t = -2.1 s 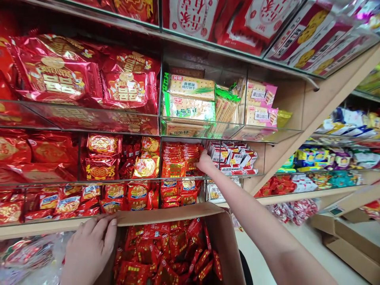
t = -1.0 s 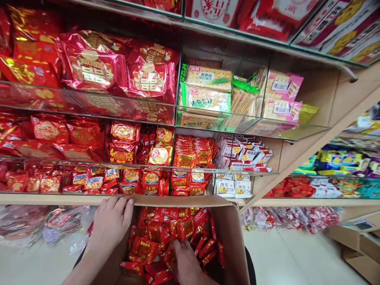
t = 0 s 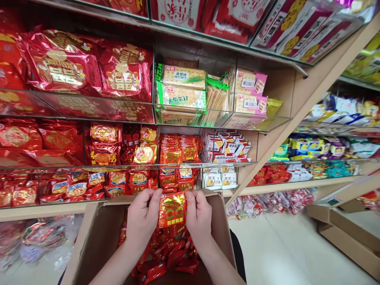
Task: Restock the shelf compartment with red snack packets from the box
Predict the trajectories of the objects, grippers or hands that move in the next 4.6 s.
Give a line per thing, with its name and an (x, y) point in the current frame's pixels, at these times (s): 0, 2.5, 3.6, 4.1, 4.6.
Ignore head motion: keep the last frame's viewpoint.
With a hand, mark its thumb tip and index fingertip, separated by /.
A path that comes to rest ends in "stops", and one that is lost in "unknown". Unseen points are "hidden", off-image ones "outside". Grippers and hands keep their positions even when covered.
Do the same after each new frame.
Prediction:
red and gold snack packets: (172, 210) (190, 155) stops
red and gold snack packets: hidden hidden (167, 233) (171, 228) (171, 218)
left hand: (160, 192)/(160, 200) (122, 198)/(120, 200) (158, 209)/(155, 224) (160, 211)/(167, 204) (166, 218)/(157, 195)
right hand: (189, 193)/(189, 204) (174, 253)/(171, 255) (185, 212)/(181, 226) (177, 249)/(174, 223) (185, 219)/(189, 215)

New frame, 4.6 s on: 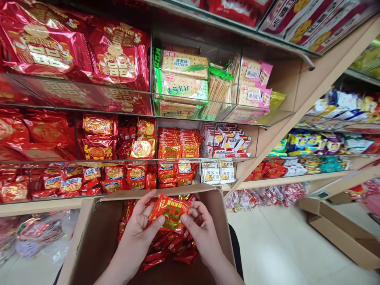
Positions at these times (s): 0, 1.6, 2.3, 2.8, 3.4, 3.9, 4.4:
red and gold snack packets: (170, 214) (192, 148) (187, 151) (190, 151) stops
red and gold snack packets: hidden hidden hidden hidden (164, 233) (169, 231) (172, 225)
right hand: (185, 214)/(188, 210) (197, 147)/(196, 142) (187, 156)/(195, 140) (169, 242)/(165, 233) (178, 234)/(174, 227) (180, 219)/(181, 222) (189, 208)/(183, 217)

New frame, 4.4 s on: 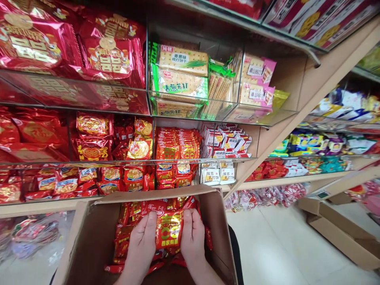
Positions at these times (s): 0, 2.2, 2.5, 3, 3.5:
red and gold snack packets: (170, 230) (187, 151) stops
left hand: (158, 214)/(163, 226) (156, 236)/(159, 228) (151, 217)/(151, 221) (147, 219)/(147, 230) (151, 213)/(151, 227)
right hand: (188, 212)/(182, 221) (154, 241)/(155, 236) (174, 214)/(174, 223) (177, 220)/(172, 224) (182, 212)/(178, 223)

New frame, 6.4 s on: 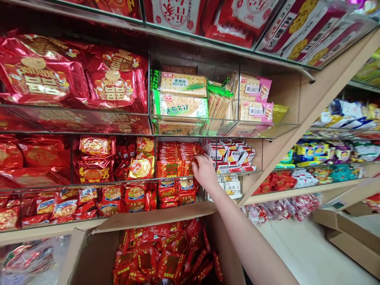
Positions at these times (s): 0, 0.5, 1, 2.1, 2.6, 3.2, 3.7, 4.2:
right hand: (195, 162)/(194, 157) (196, 161)/(195, 156) (180, 250)/(179, 245) (188, 241)/(186, 255) (190, 243)/(187, 254) (191, 235)/(185, 242) (190, 237)/(184, 239) (189, 236)/(184, 238)

